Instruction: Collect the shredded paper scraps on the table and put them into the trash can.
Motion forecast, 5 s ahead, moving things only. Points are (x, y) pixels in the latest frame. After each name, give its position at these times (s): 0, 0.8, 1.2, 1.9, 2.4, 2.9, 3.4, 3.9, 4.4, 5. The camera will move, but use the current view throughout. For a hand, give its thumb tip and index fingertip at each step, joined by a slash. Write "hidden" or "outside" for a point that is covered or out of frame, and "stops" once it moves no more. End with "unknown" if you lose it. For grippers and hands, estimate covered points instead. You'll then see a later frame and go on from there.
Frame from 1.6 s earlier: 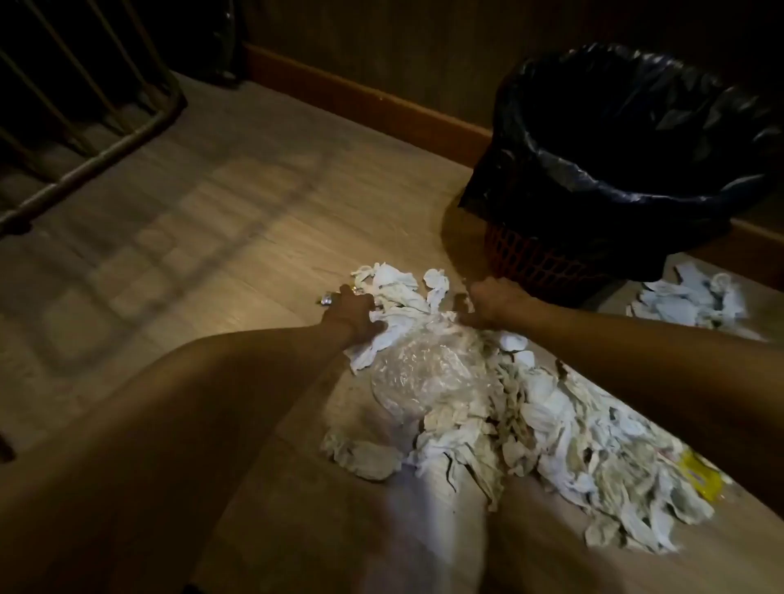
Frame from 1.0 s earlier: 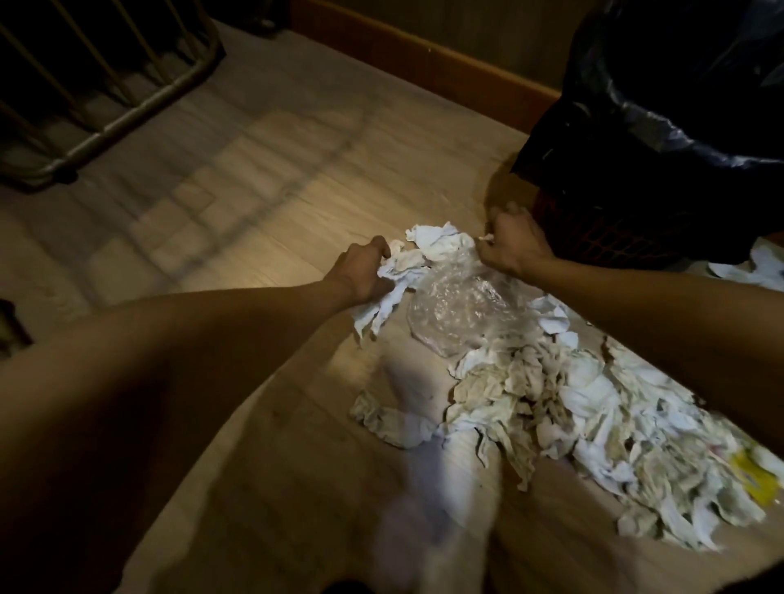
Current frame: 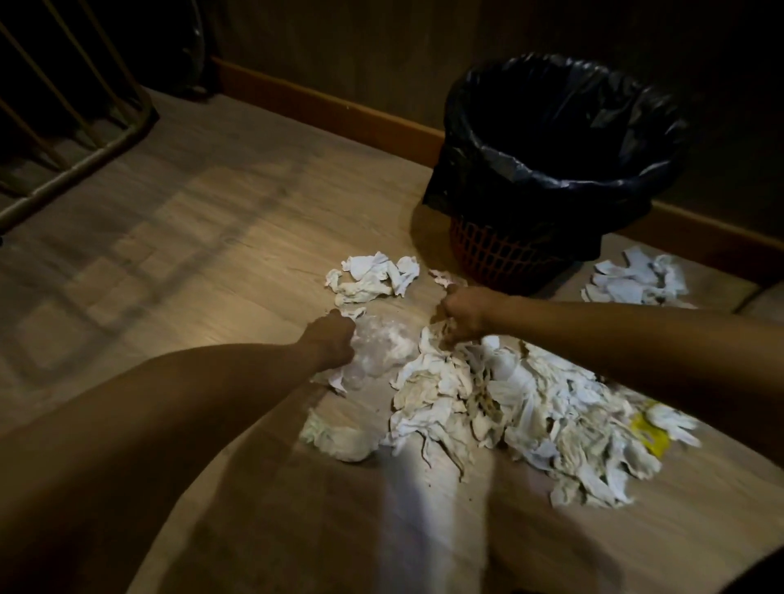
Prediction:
clear plastic bag with tissue scraps: (377, 345) (330, 413) (365, 452) (361, 304) (425, 44) (543, 34) (527, 154) stops
bunch of torn tissue strips: (435, 355) (412, 319) (431, 308) (440, 240) (627, 58) (627, 134) hidden hidden hidden hidden
crumpled white tissue bunch: (368, 277) (368, 277) (368, 277) (368, 277) (368, 277) (368, 277) (368, 277) (368, 277) (364, 278) (376, 291)
stained tissue scrap bunch: hidden hidden hidden hidden (454, 275) (454, 275) (454, 275) (454, 275) (429, 260) (418, 271)
left hand: (354, 352)/(343, 334) (321, 388)/(332, 368) (341, 474)/(380, 411) (345, 302)/(345, 278) (414, 62)/(404, 32) (553, 63)/(533, 28) (544, 104)/(558, 38) (380, 178)/(378, 154) (351, 281)/(351, 252) (364, 295)/(369, 280)
right hand: (441, 343)/(453, 321) (414, 307)/(414, 297) (440, 284)/(432, 279) (440, 202)/(434, 192) outside (688, 83)/(702, 56) (723, 82)/(709, 50) (497, 95)/(482, 87) (441, 279)/(445, 273) (424, 294)/(431, 279)

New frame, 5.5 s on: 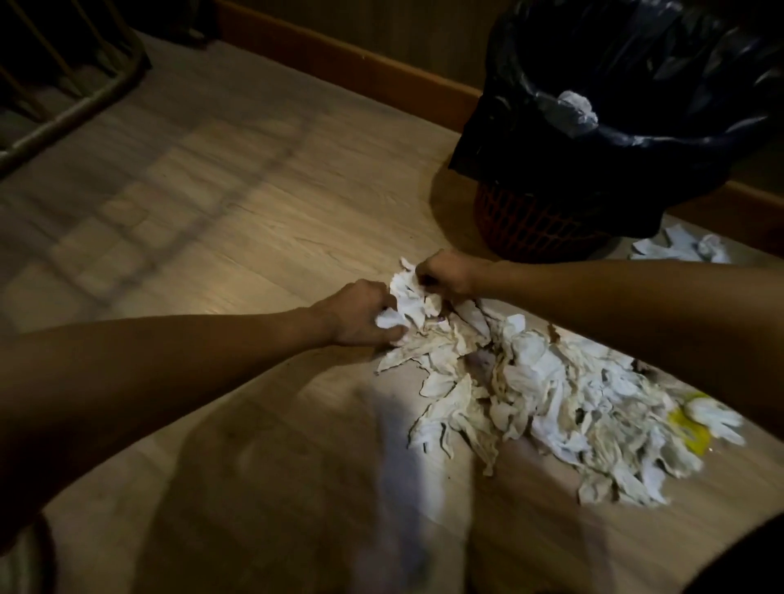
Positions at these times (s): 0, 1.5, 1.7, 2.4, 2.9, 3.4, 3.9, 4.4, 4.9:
crumpled white tissue bunch: (394, 316) (416, 335) (425, 351) (431, 352) (463, 411) (432, 370) (380, 248) (480, 122) outside
stained tissue scrap bunch: (431, 300) (494, 304) (500, 310) (527, 353) (548, 349) (561, 322) (489, 165) outside (647, 115)
left hand: (404, 330)/(381, 321) (416, 336)/(432, 300) (433, 345)/(491, 330) (437, 343)/(448, 315) (477, 408)/(529, 361) (446, 366)/(447, 333) (397, 241)/(375, 201) (487, 115)/(450, 88) outside
right hand: (431, 287)/(430, 286) (518, 308)/(508, 292) (527, 312)/(506, 296) (548, 388)/(514, 336) (582, 332)/(560, 312) (598, 320)/(587, 294) (515, 162)/(518, 140) outside outside

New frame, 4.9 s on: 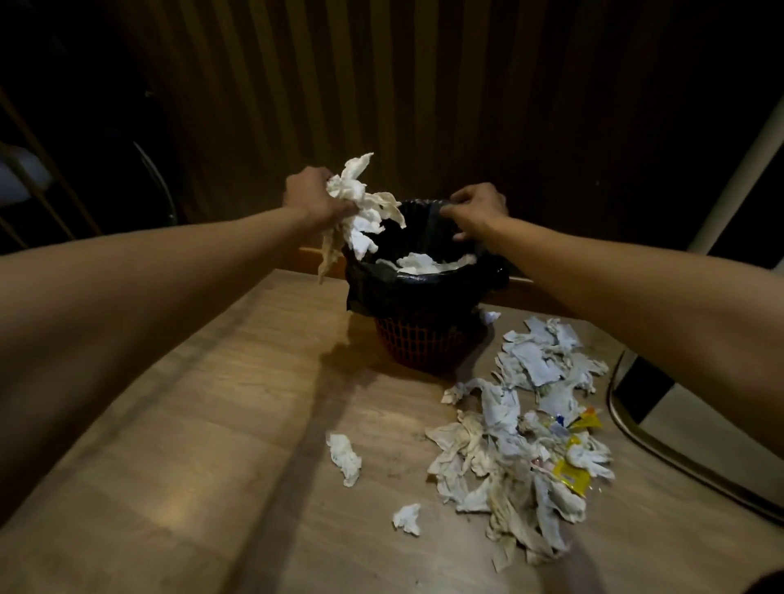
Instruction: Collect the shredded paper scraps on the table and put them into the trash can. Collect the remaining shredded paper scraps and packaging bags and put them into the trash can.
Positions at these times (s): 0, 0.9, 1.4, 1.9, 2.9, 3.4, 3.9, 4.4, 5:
crumpled white tissue bunch: (358, 211) (410, 261) hidden hidden hidden hidden hidden hidden hidden
twisted white tissue bunch: (344, 458) (344, 458) (344, 458) (344, 458) (410, 507) (452, 470) (485, 428) stops
yellow and clear wrapper: (572, 472) (572, 472) (572, 472) (572, 472) (567, 473) (567, 472) (559, 408) stops
left hand: (358, 206)/(339, 189) (377, 217)/(377, 201) (423, 189)/(423, 175) (427, 336)/(411, 336) (416, 513)/(410, 491) (450, 481)/(453, 460) (473, 435)/(488, 417) (478, 434)/(478, 423) (479, 435)/(480, 423)
right hand: (445, 210)/(455, 198) (473, 206)/(469, 208) (538, 261)/(536, 264) (547, 358)/(548, 356) (586, 450)/(565, 408) (583, 454)/(566, 437) (545, 365)/(542, 357) (500, 339)/(497, 318) (532, 320)/(536, 307)

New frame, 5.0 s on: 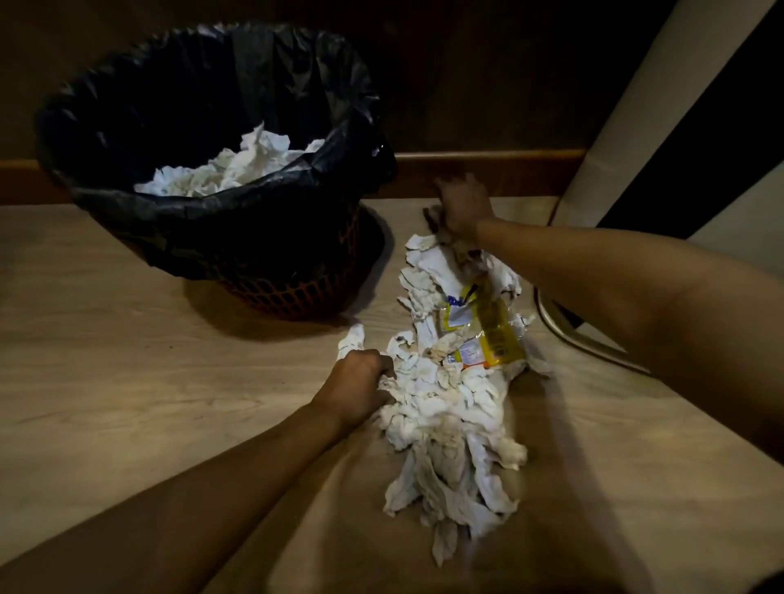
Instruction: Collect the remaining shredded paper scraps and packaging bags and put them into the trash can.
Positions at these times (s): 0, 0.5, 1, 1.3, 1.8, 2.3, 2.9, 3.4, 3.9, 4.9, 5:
twisted white tissue bunch: (392, 386) (406, 408) (378, 403) (350, 376) (115, 19) (201, 165) hidden hidden hidden hidden hidden
white paper scrap bunch: (447, 255) (443, 276) (459, 218) (457, 166) (421, 140) (454, 121) outside (227, 149) stops
crumpled stained tissue wad: hidden hidden hidden (410, 469) (410, 469) (410, 469) (410, 469) (410, 469) (410, 469) (415, 443) (416, 441)
yellow and clear wrapper: (483, 331) (483, 331) (483, 331) (483, 331) (483, 331) (483, 331) (483, 331) (483, 331) (483, 331) (461, 299) (467, 280)
left hand: (392, 396)/(391, 379) (442, 451)/(391, 389) (379, 398)/(360, 388) (361, 361)/(336, 348) outside (162, 37)/(152, 13) (3, 224)/(48, 208) (170, 319)/(203, 309) (360, 425)/(377, 385) (392, 445)/(413, 426) (389, 439)/(403, 423)
right hand: (437, 213)/(439, 193) (464, 281)/(459, 265) (476, 203)/(483, 187) (479, 129)/(493, 102) (445, 87)/(467, 60) (487, 61)/(510, 38) outside (326, 38)/(324, 29) (525, 305)/(508, 292) (463, 313)/(479, 302) (466, 293)/(476, 284)

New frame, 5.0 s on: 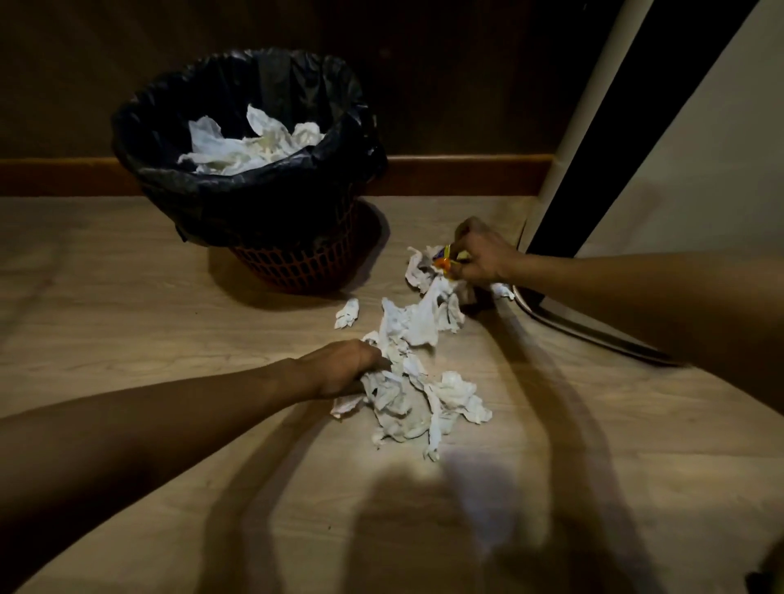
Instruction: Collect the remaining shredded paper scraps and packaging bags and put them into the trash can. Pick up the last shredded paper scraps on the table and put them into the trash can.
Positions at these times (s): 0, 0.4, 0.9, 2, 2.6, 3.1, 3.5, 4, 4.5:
crumpled stained tissue wad: (394, 389) (360, 356) (377, 374) (262, 129) (228, 106) (221, 148) hidden hidden hidden
yellow and clear wrapper: (446, 261) (451, 295) (438, 313) (457, 187) (444, 166) outside (272, 119) (280, 121) (280, 121)
left hand: (372, 386)/(385, 376) (357, 355)/(360, 340) (361, 384)/(373, 366) (263, 125)/(263, 105) (197, 107)/(207, 35) (139, 73)/(144, 71) (118, 144)/(131, 136) (302, 317)/(311, 303) (352, 420)/(378, 392)
right hand: (444, 272)/(455, 266) (461, 309)/(469, 298) (438, 311)/(430, 302) (455, 213)/(463, 187) (436, 191)/(448, 168) outside (188, 71)/(245, 15) (400, 205)/(398, 199) (483, 361)/(455, 333)

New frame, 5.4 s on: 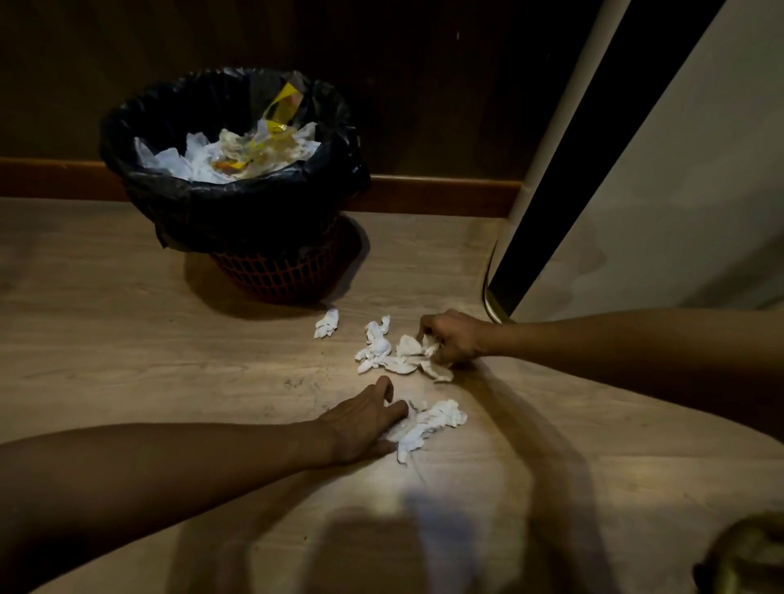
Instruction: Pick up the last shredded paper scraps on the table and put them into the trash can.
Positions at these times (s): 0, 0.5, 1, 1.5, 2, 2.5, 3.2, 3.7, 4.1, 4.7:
bunch of white tissue shreds: (404, 426) (323, 356) (340, 362) (424, 437) (410, 457) (273, 390) (199, 298) (135, 225) (103, 104) (205, 158)
small white tissue wad: (419, 356) (385, 354) (402, 327) (432, 329) (433, 341) (399, 314) (237, 149) (176, 111) (194, 156) hidden
left hand: (397, 443)/(400, 414) (326, 357)/(321, 334) (327, 356)/(333, 346) (418, 435)/(423, 436) (398, 441)/(408, 437) (259, 382)/(265, 369) (184, 294)/(184, 277) (114, 220)/(110, 205) (86, 86)/(72, 61) (176, 84)/(196, 96)
right hand: (436, 361)/(425, 338) (385, 341)/(366, 334) (415, 327)/(398, 315) (444, 327)/(428, 318) (447, 335)/(431, 325) (415, 309)/(399, 298) (285, 159)/(263, 127) (233, 75)/(231, 40) (333, 101)/(338, 116) (338, 202)/(356, 220)

